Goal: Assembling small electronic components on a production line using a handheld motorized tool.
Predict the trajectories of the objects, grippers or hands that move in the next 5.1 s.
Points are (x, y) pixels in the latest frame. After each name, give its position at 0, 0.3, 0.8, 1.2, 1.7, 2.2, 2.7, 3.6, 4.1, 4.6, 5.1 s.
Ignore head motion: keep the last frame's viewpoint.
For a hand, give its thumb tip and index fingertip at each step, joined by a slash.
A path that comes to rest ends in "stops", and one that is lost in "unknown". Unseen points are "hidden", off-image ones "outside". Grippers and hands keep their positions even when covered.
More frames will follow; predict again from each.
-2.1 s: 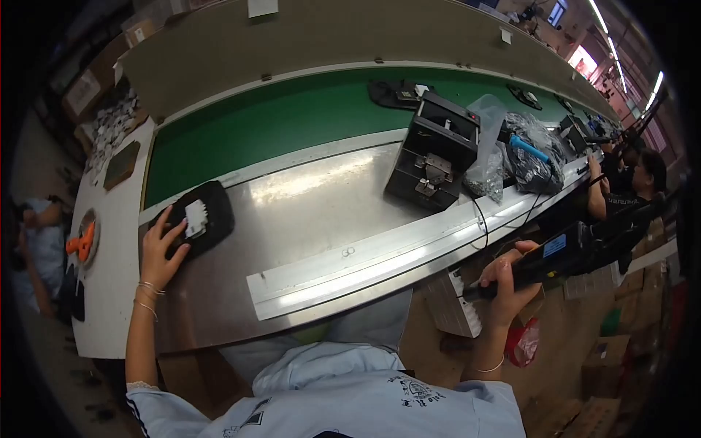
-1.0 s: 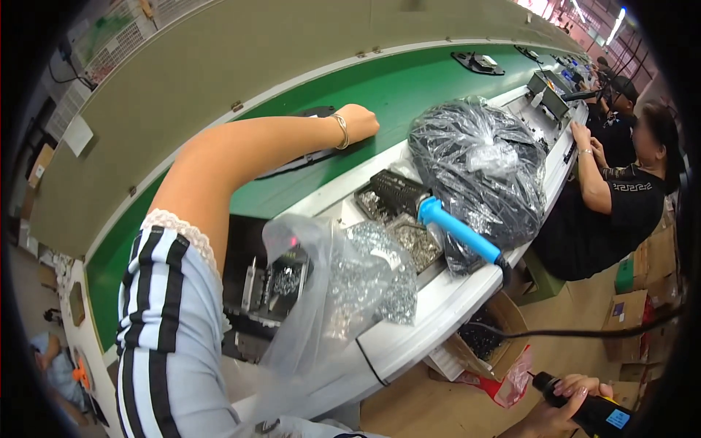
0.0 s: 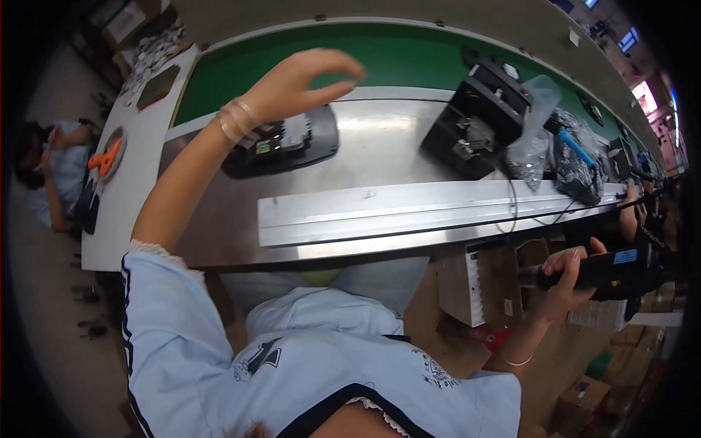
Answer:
black electric screwdriver: (600, 269) (576, 161) (542, 77) (517, 75) (415, 53) (404, 57) (450, 76) (544, 86) (458, 61) (416, 63) (440, 58)
black plastic panel with white connector: (280, 139) (279, 140) (313, 160) (321, 159) (322, 161) (321, 161) (331, 155) stops
left hand: (352, 89)/(363, 77) (291, 149)/(300, 130) (329, 175)/(336, 156) (339, 176)/(347, 156) (346, 177)/(347, 159) (346, 177)/(347, 159) (353, 177)/(359, 157) stops
right hand: (573, 248)/(593, 233) (543, 145)/(564, 130) (509, 67)/(522, 65) (478, 67)/(489, 56) (379, 60)/(387, 46) (369, 67)/(375, 50) (408, 75)/(416, 52) (510, 75)/(518, 66) (418, 66)/(427, 45) (379, 74)/(388, 57) (398, 68)/(408, 46)

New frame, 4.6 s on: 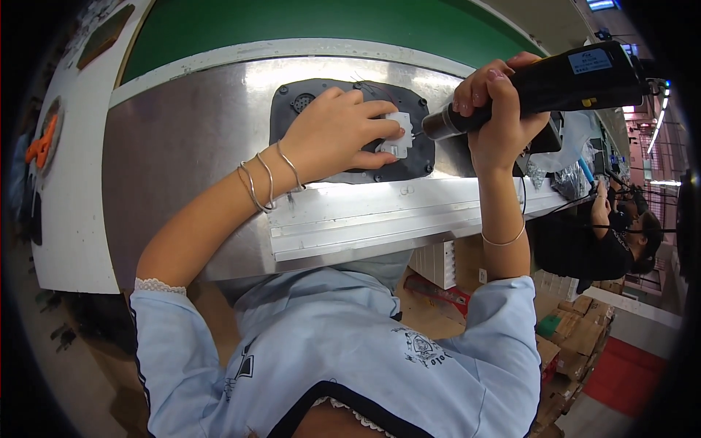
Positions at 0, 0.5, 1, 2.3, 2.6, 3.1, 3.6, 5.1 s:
black electric screwdriver: (544, 88) (567, 96) (608, 134) (602, 130) (605, 136) (529, 59) (508, 48) (600, 141)
black plastic panel with white connector: (352, 131) (367, 136) (385, 142) (388, 141) (365, 141) (342, 135) (336, 133) (375, 137)
left hand: (388, 160)/(389, 138) (388, 160)/(390, 135) (384, 158)/(388, 135) (385, 158)/(387, 103) (386, 155)/(387, 102) (392, 158)/(389, 105) (393, 159)/(387, 105) (384, 156)/(383, 106)
right hand: (493, 71)/(507, 55) (518, 77)/(533, 58) (583, 109)/(591, 108) (581, 110)/(585, 108) (577, 109)/(586, 85) (469, 42)/(484, 23) (448, 40)/(455, 25) (575, 116)/(583, 102)

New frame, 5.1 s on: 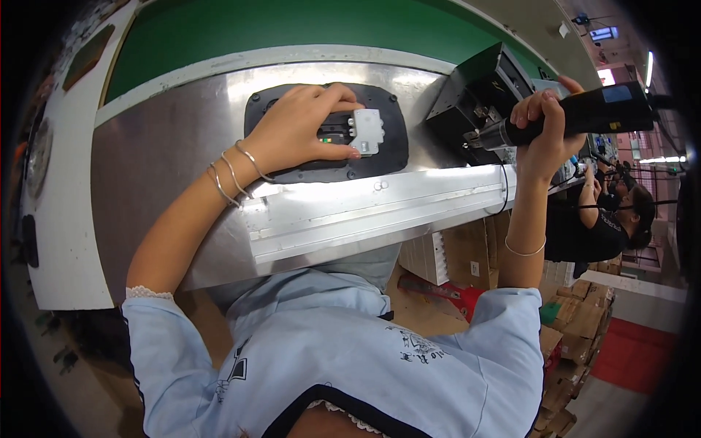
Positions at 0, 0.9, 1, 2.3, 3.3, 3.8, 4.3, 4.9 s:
black electric screwdriver: (575, 115) (476, 45) (475, 46) (527, 246) hidden hidden hidden hidden
black plastic panel with white connector: (326, 131) (307, 132) (307, 133) (320, 16) (494, 50) stops
left hand: (355, 154)/(351, 105) (366, 158)/(355, 109) (365, 158)/(354, 109) (371, 44)/(353, 8) (232, 126)/(228, 100) (231, 128)/(226, 91) (231, 129)/(226, 88) (230, 129)/(219, 85)
right hand: (545, 93)/(553, 78) (415, 41)/(428, 18) (413, 41)/(426, 19) (515, 252)/(532, 227) (394, 283)/(391, 225) (416, 269)/(415, 214) (421, 273)/(411, 214) (424, 260)/(421, 207)

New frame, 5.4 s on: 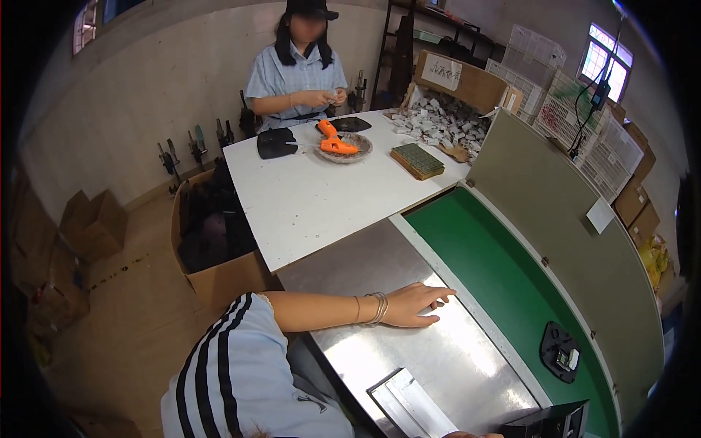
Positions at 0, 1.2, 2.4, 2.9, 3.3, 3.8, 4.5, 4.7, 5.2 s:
black electric screwdriver: hidden outside hidden outside outside outside (652, 337) (634, 324) (628, 337)
black plastic panel with white connector: (348, 125) (348, 125) (348, 125) (348, 125) (378, 238) (379, 258) (402, 250) (399, 244) (409, 246)
left hand: (435, 319)/(454, 292) (433, 323)/(452, 296) (434, 322)/(452, 296) (418, 267)/(430, 245) (377, 233)/(383, 221) (383, 269)/(392, 254) (405, 320)/(426, 312) (402, 325)/(425, 316) (401, 321)/(420, 313)
right hand: outside outside outside outside/(492, 433) outside/(486, 431) outside (626, 320)/(638, 314) (607, 307)/(617, 307) (602, 319)/(609, 319)

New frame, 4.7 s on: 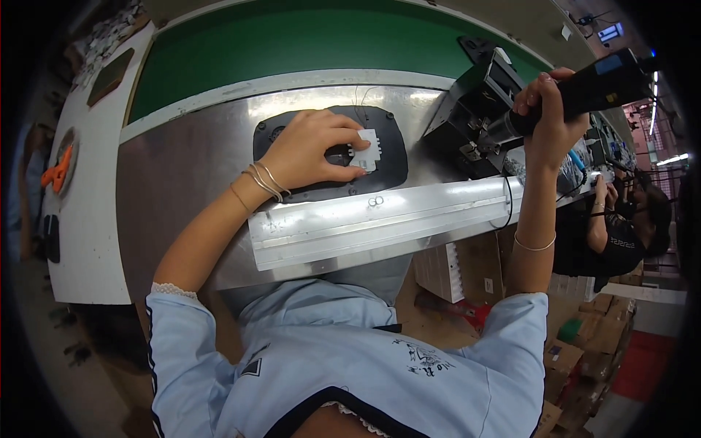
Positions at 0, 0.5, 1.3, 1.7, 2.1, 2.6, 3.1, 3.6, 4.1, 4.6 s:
black electric screwdriver: (575, 94) (574, 104) (488, 70) (475, 68) (466, 67) (574, 124) (561, 114) (494, 82) (477, 84) (466, 78)
black plastic panel with white connector: (330, 152) (335, 138) (304, 150) (295, 150) (301, 152) (322, 153) (332, 155) (318, 156) (311, 153) (313, 152)
right hand: (543, 77)/(548, 72) (541, 84)/(545, 81) (439, 62)/(443, 53) (427, 64)/(432, 54) (414, 64)/(418, 60) (545, 95)/(554, 84) (532, 97)/(537, 98) (447, 73)/(453, 59) (430, 78)/(437, 67) (413, 75)/(421, 69)

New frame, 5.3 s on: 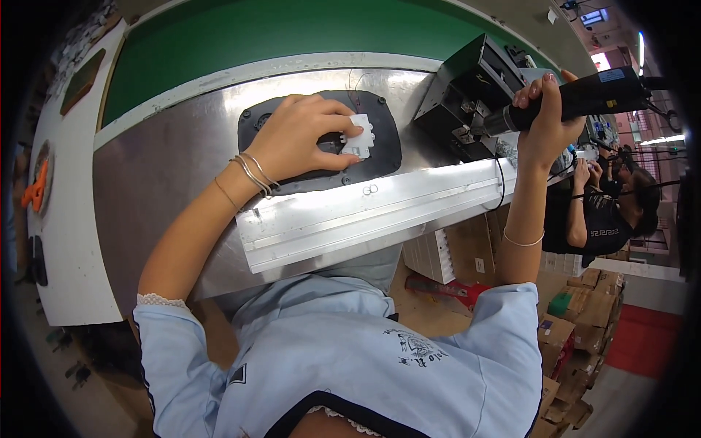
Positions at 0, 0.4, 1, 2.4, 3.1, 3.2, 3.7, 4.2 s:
black electric screwdriver: (575, 100) (572, 95) (579, 99) (452, 35) (439, 42) (440, 41) (420, 32) (574, 105)
left hand: (353, 159)/(350, 136) (352, 160)/(350, 136) (350, 159)/(354, 133) (362, 160)/(351, 96) stops
right hand: (546, 77)/(555, 72) (541, 72)/(551, 67) (547, 72)/(557, 61) (392, 31)/(401, 6) (387, 37)/(396, 10) (385, 37)/(396, 11) (365, 35)/(374, 18) (547, 78)/(556, 63)

